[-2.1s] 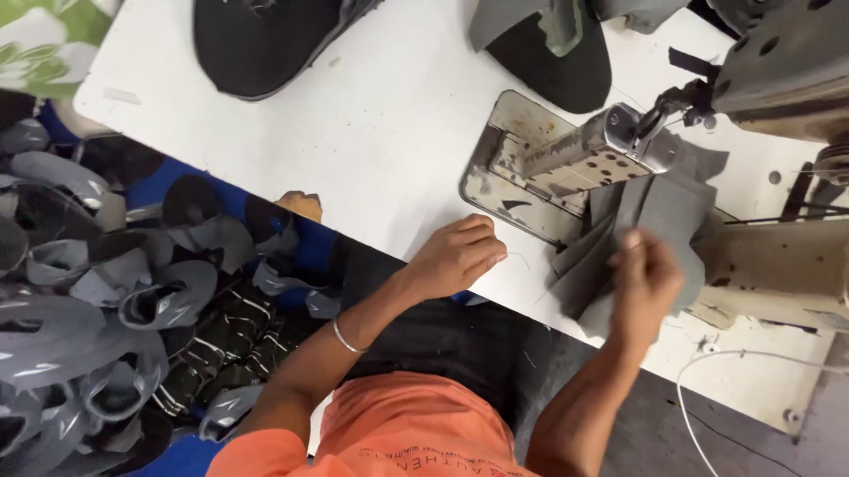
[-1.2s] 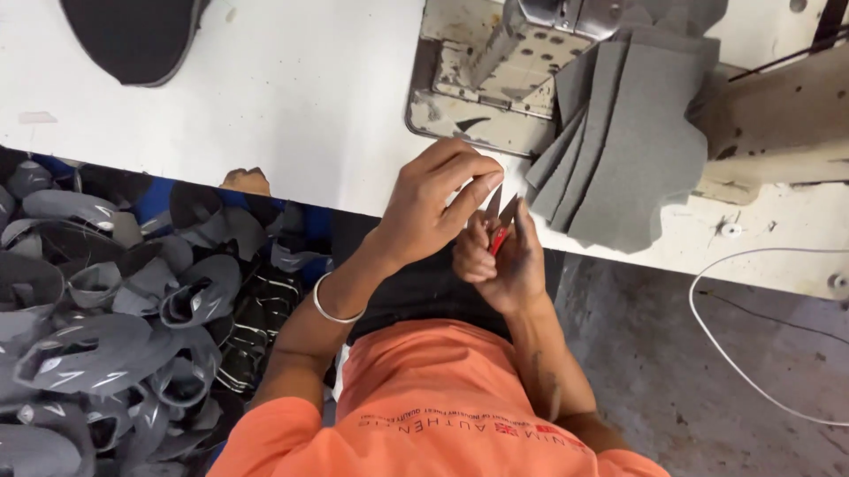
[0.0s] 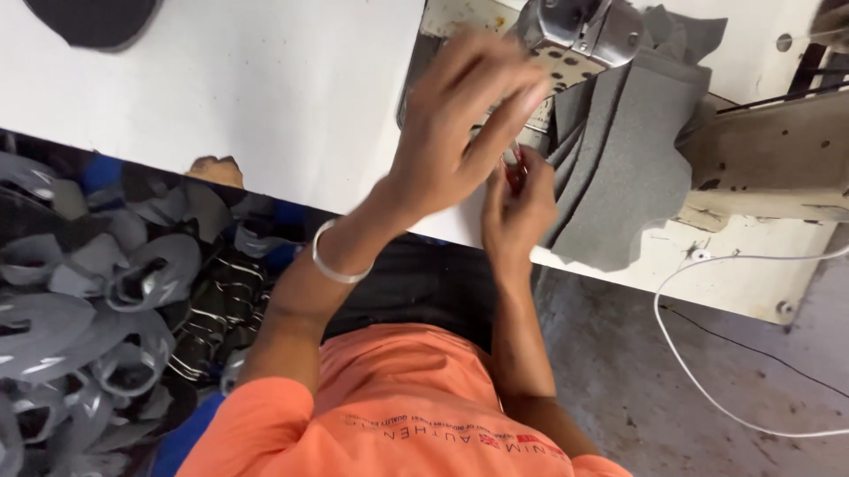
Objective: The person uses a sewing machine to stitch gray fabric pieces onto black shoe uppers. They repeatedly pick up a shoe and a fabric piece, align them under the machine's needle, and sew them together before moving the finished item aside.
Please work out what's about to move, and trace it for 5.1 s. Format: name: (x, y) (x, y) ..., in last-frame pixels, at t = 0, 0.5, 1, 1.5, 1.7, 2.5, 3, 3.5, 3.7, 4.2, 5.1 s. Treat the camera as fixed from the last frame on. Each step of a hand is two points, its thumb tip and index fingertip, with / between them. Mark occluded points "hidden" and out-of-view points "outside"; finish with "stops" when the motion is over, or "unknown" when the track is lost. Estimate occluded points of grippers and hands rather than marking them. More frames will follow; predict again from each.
red-handled thread snips: (515, 164) (491, 155) (489, 153) (492, 154) (492, 154) (485, 158) (480, 160) (477, 159) (478, 159) (494, 170) (486, 170)
left hand: (533, 91)/(539, 80) outside outside/(565, 11) outside outside (552, 274)/(575, 259) (521, 416)/(548, 414) (492, 452)/(527, 442) (486, 459)/(532, 446) outside outside
right hand: (499, 163)/(518, 148) (476, 149)/(500, 133) (473, 150)/(495, 135) (473, 149)/(496, 136) (473, 150)/(496, 137) (474, 147)/(503, 127) (479, 168)/(496, 154) (476, 170)/(493, 158) (476, 170)/(496, 158) (478, 164)/(494, 154) (472, 169)/(489, 159)

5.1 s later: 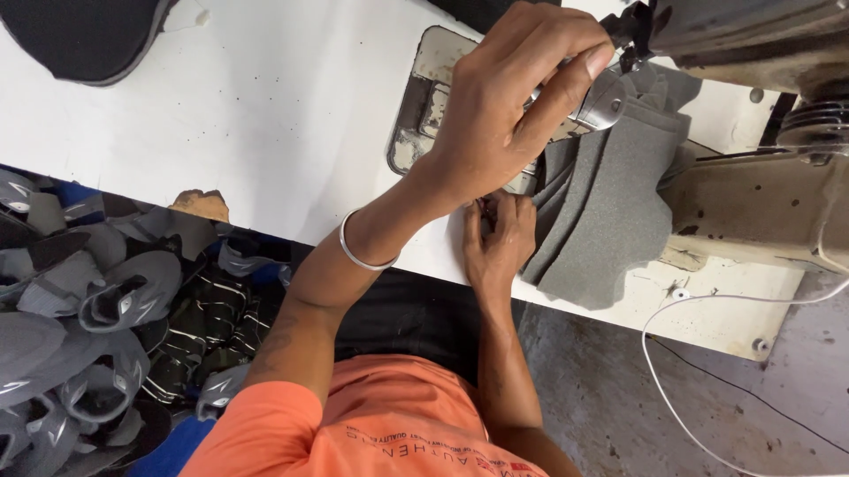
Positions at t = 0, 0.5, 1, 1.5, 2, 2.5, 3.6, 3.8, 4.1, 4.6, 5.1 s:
left hand: (599, 59)/(604, 55) (620, 68)/(623, 45) (640, 45)/(629, 42) (646, 47)/(633, 38) (642, 66)/(638, 52) (558, 225)/(574, 198) (516, 313)/(532, 299) (527, 336)/(537, 328) (503, 269)/(499, 257) (515, 209)/(507, 206) (605, 58)/(579, 61)
right hand: (470, 204)/(488, 196) (486, 201)/(501, 194) (633, 79)/(650, 70) (625, 80)/(646, 69) (639, 72)/(650, 80) (604, 212)/(605, 226) (543, 326)/(550, 314) (585, 406)/(555, 315) (503, 271)/(507, 263) (533, 247)/(538, 245) (566, 236)/(566, 239)

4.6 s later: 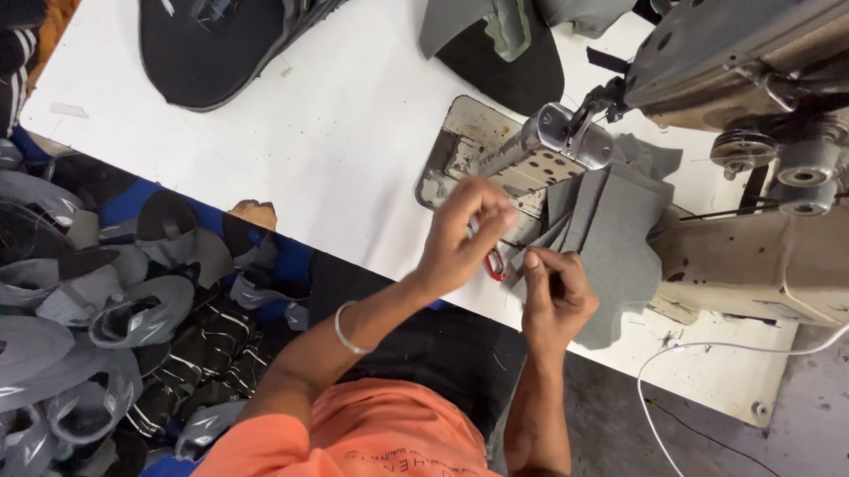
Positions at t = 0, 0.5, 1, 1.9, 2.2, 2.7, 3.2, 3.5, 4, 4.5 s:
left hand: (513, 215)/(506, 214) (581, 94)/(562, 98) (542, 99)/(539, 87) (538, 110)/(538, 95) stops
right hand: (528, 254)/(532, 252) (556, 242)/(556, 246) (592, 115)/(588, 125) (596, 112)/(593, 125) (598, 112)/(596, 123) (600, 113)/(599, 122) (600, 118)/(599, 127) stops

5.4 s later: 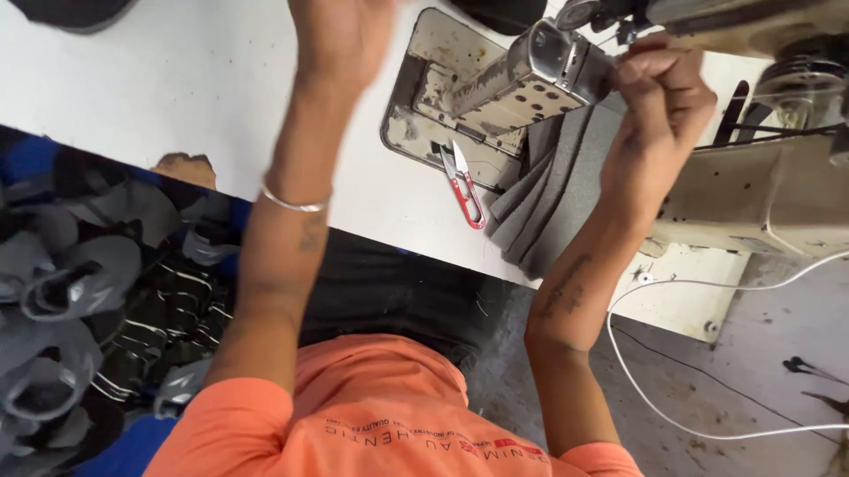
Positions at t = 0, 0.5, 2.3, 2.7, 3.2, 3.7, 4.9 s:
black shoe upper with green trim: (69, 12) (69, 12) (69, 12) (157, 31) (411, 177) (435, 211) (378, 170)
gray fabric piece: (584, 186) (584, 186) (584, 186) (622, 171) (620, 182) (660, 183) (326, 214)
right hand: (633, 75)/(627, 77) (451, 238)/(450, 232) (649, 173)/(688, 185) (622, 183)/(671, 187) (626, 191)/(679, 197) (675, 212)/(691, 204) (404, 213)/(397, 200)

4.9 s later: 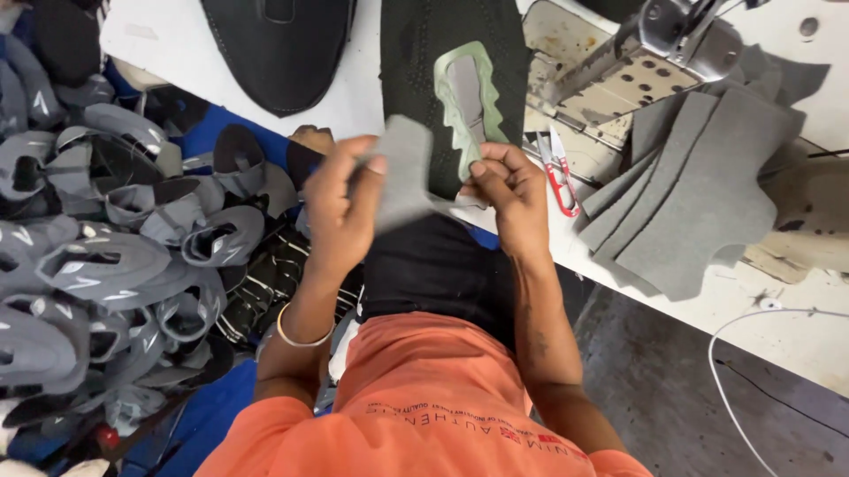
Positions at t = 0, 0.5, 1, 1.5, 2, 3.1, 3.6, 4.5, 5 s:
black shoe upper with green trim: (451, 86) (450, 84) (548, 31) outside outside outside outside outside outside
gray fabric piece: (401, 179) (422, 212) (520, 184) (587, 99) (566, 48) (588, 62) (587, 85) (613, 67) (625, 48)
left hand: (389, 158)/(385, 148) (437, 174)/(420, 168) (536, 149)/(544, 102) (628, 63)/(657, 12) (652, 27)/outside (658, 39)/outside (658, 67)/outside (627, 57)/outside (566, 124)/(647, 99)
right hand: (476, 165)/(470, 152) (467, 178)/(463, 155) (558, 151)/(576, 130) (654, 98)/(678, 76) (706, 38)/(710, 8) unknown

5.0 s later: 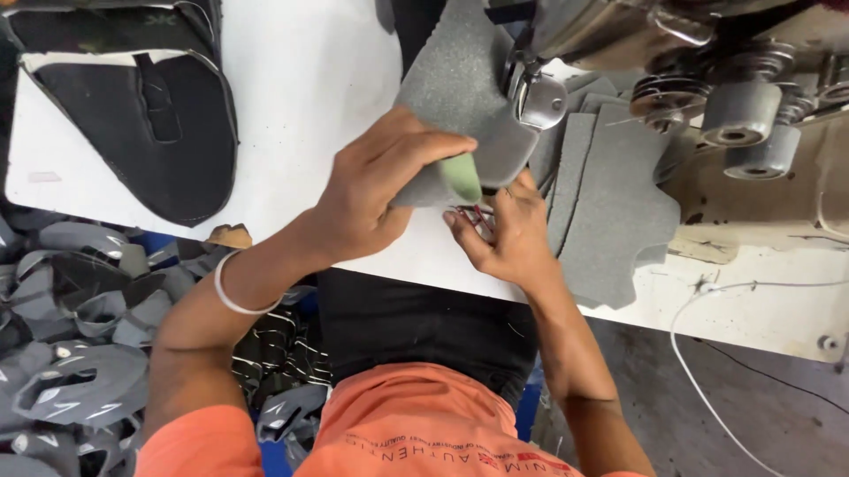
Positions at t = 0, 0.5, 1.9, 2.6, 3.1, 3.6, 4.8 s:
black shoe upper with green trim: (431, 46) (407, 35) (414, 190) (371, 176) (386, 171) (407, 186) (398, 100)
gray fabric piece: (462, 106) (450, 93) (513, 92) (440, 95) (454, 82) (441, 89) (467, 96)
left hand: (423, 185)/(469, 158) (460, 155)/(488, 135) (486, 100)/(495, 68) (452, 149)/(477, 136) (433, 109)/(487, 93) (441, 149)/(457, 134) (469, 149)/(474, 139)
right hand: (457, 224)/(462, 180) (425, 203)/(429, 193) (446, 166)/(504, 120) (447, 182)/(446, 166) (443, 143)/(422, 142) (451, 184)/(451, 157) (454, 185)/(440, 173)

